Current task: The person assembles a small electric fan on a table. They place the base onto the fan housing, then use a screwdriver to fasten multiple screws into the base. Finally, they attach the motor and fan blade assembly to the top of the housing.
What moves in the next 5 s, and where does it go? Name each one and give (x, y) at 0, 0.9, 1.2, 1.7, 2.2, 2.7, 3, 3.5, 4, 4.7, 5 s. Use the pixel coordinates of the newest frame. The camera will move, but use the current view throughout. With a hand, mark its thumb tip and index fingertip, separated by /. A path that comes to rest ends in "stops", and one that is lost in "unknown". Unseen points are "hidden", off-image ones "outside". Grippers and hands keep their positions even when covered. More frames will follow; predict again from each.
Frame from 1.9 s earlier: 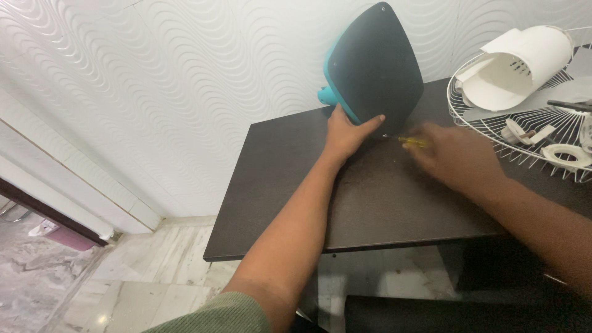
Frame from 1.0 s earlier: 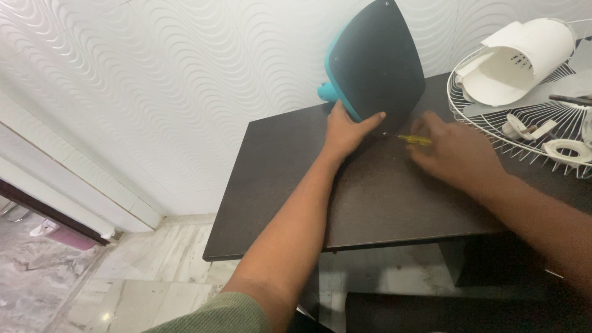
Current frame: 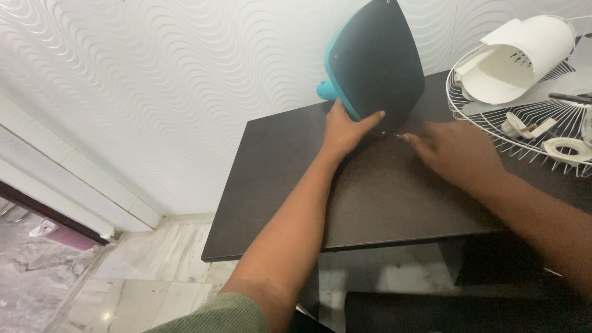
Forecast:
teal fan base with stem: (371, 67) (372, 69) (372, 67) (379, 68) (382, 71) (383, 71) (375, 71) (371, 82) (353, 126) stops
yellow-handled screwdriver: (407, 137) (409, 140) (410, 139) (408, 141) (416, 137) (408, 139) (405, 138) (418, 138) (412, 169) stops
left hand: (382, 115)/(357, 97) (382, 116)/(359, 98) (383, 116)/(358, 99) (387, 113)/(362, 97) (391, 110)/(367, 92) (387, 99)/(366, 89) (383, 101)/(361, 91) (365, 118)/(350, 98) (307, 152)/(321, 122) (374, 168)/(361, 137) (374, 169)/(361, 136)
right hand: (407, 145)/(432, 146) (410, 152)/(428, 140) (410, 149)/(427, 141) (405, 151)/(409, 142) (413, 142)/(417, 135) (408, 141)/(409, 134) (405, 137)/(412, 136) (415, 142)/(423, 138) (405, 176)/(404, 171) (403, 171)/(405, 165) (402, 172)/(403, 166)

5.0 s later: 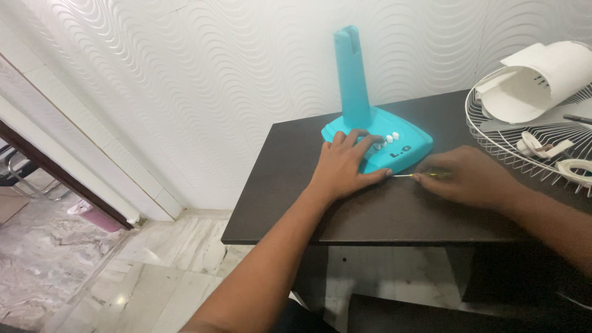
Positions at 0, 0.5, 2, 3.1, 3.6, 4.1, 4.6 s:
yellow-handled screwdriver: (426, 175) (427, 173) (434, 143) (468, 142) hidden hidden hidden
fan motor with white faceplate: (586, 121) (586, 121) (586, 121) (586, 121) (586, 121) (586, 121) outside
left hand: (388, 176)/(379, 143) (388, 176)/(379, 144) (399, 183)/(394, 145) (381, 160)/(374, 146) (377, 150)/(370, 140) (145, 21)/(170, 44) (371, 170)/(361, 140)
right hand: (415, 181)/(418, 175) (418, 177)/(419, 171) (432, 152)/(426, 136) (462, 145)/(442, 133) outside outside outside

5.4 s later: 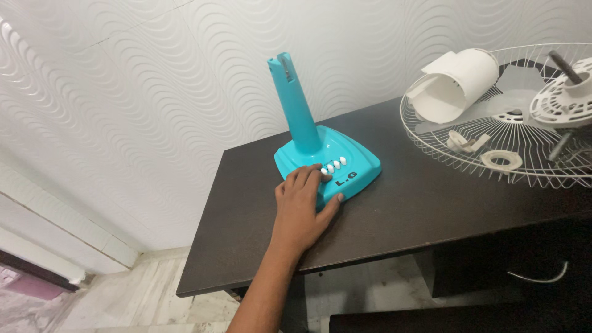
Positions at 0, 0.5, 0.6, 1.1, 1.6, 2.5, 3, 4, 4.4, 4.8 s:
teal fan base with stem: (320, 154) (318, 156) (317, 156) (314, 164) (279, 187) (271, 186) stops
yellow-handled screwdriver: hidden hidden hidden (429, 144) (405, 155) (399, 161) (410, 159) (411, 134) (407, 119) (426, 115)
fan motor with white faceplate: (572, 106) (558, 87) (539, 85) (384, 142) (366, 157) (357, 167) (355, 155) (347, 148) (348, 152) (355, 149)
left hand: (340, 198)/(328, 180) (333, 200)/(319, 176) (333, 198)/(316, 173) (322, 209)/(298, 195) (268, 205)/(236, 210) (363, 183)/(350, 127) (358, 160)/(338, 132) (337, 136)/(332, 130) (339, 139)/(337, 130) (354, 158)/(346, 138)
right hand: (546, 137)/(556, 98) (535, 89)/(533, 86) (530, 74)/(514, 85) (418, 88)/(409, 121) (393, 106)/(384, 137) (378, 117)/(374, 151) (383, 128)/(384, 156) (371, 156)/(376, 116) (372, 133)/(376, 116) (386, 114)/(393, 122)

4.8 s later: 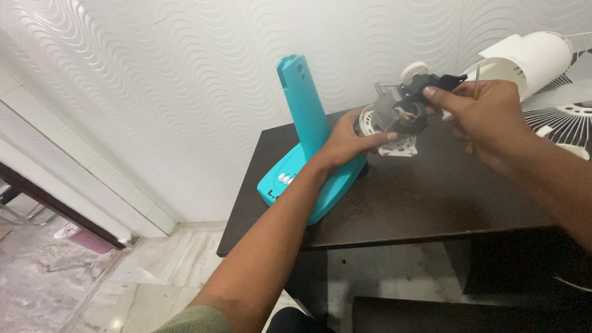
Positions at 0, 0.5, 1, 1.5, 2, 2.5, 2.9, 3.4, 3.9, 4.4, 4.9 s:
yellow-handled screwdriver: (475, 98) (485, 94) (480, 108) (494, 97) (498, 89) (487, 83) (468, 84) (475, 88) (476, 90) (478, 105) (477, 107)
fan motor with white faceplate: (398, 115) (407, 114) (408, 127) stops
left hand: (393, 139)/(386, 120) (387, 133)/(379, 124) (404, 165)/(392, 107) (402, 149)/(391, 109) (403, 151)/(391, 110) (401, 149)/(392, 111) (401, 149)/(392, 110) (401, 150)/(393, 111) stops
right hand: (432, 95)/(438, 105) (445, 90)/(455, 100) (441, 102)/(450, 111) (465, 101)/(462, 107) (460, 99)/(458, 94) (459, 95)/(454, 89) (438, 109)/(440, 92) (439, 109)/(446, 103) (442, 108)/(447, 104) (443, 131)/(440, 98) (446, 135)/(441, 93)

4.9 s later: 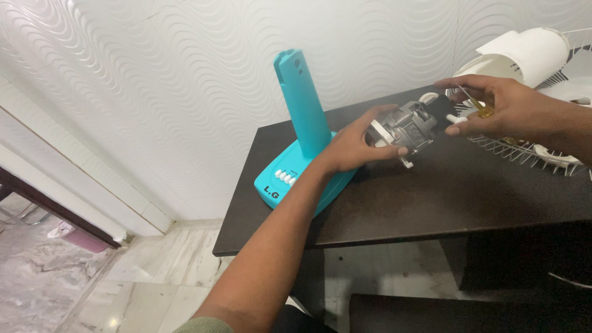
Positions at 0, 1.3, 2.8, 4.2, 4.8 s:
teal fan base with stem: (306, 160) (300, 157) (295, 155) stops
yellow-handled screwdriver: (478, 105) (454, 108) (449, 108) outside outside
fan motor with white faceplate: (408, 128) (397, 131) (386, 128) (394, 128) (396, 129)
white plastic motor cover: (517, 62) (517, 62) (517, 62) (555, 43) (556, 59)
left hand: (403, 155)/(393, 108) (311, 115)/(292, 104) (389, 136)/(362, 119) (391, 139)/(367, 111) (404, 154)/(374, 112)
right hand: (447, 134)/(442, 91) (436, 151)/(419, 98) (436, 133)/(427, 94) outside (590, 48)/(590, 31)

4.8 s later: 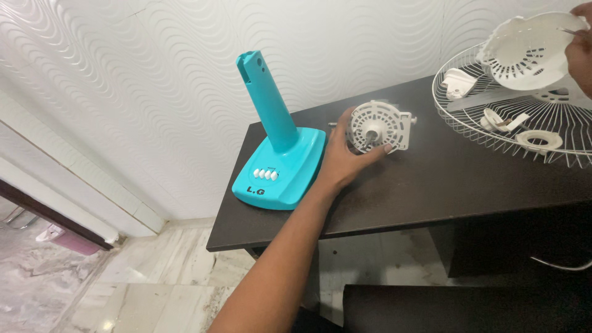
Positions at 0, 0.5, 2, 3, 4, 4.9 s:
yellow-handled screwdriver: (581, 33) hidden (424, 127) (429, 121) stops
fan motor with white faceplate: (379, 126) (395, 126) (364, 111) (367, 111) (377, 109) (377, 109)
white plastic motor cover: (534, 52) (511, 64) (495, 72) stops
left hand: (388, 150)/(358, 109) (393, 161)/(367, 106) (371, 112)/(344, 94) (359, 108)/(343, 98) (389, 122)/(354, 80) (393, 121)/(357, 81)
right hand: (566, 41)/(566, 23) (535, 55)/(539, 36) (405, 132)/(417, 124) (415, 126)/(414, 118) (417, 122)/(416, 115) (423, 117)/(423, 113)

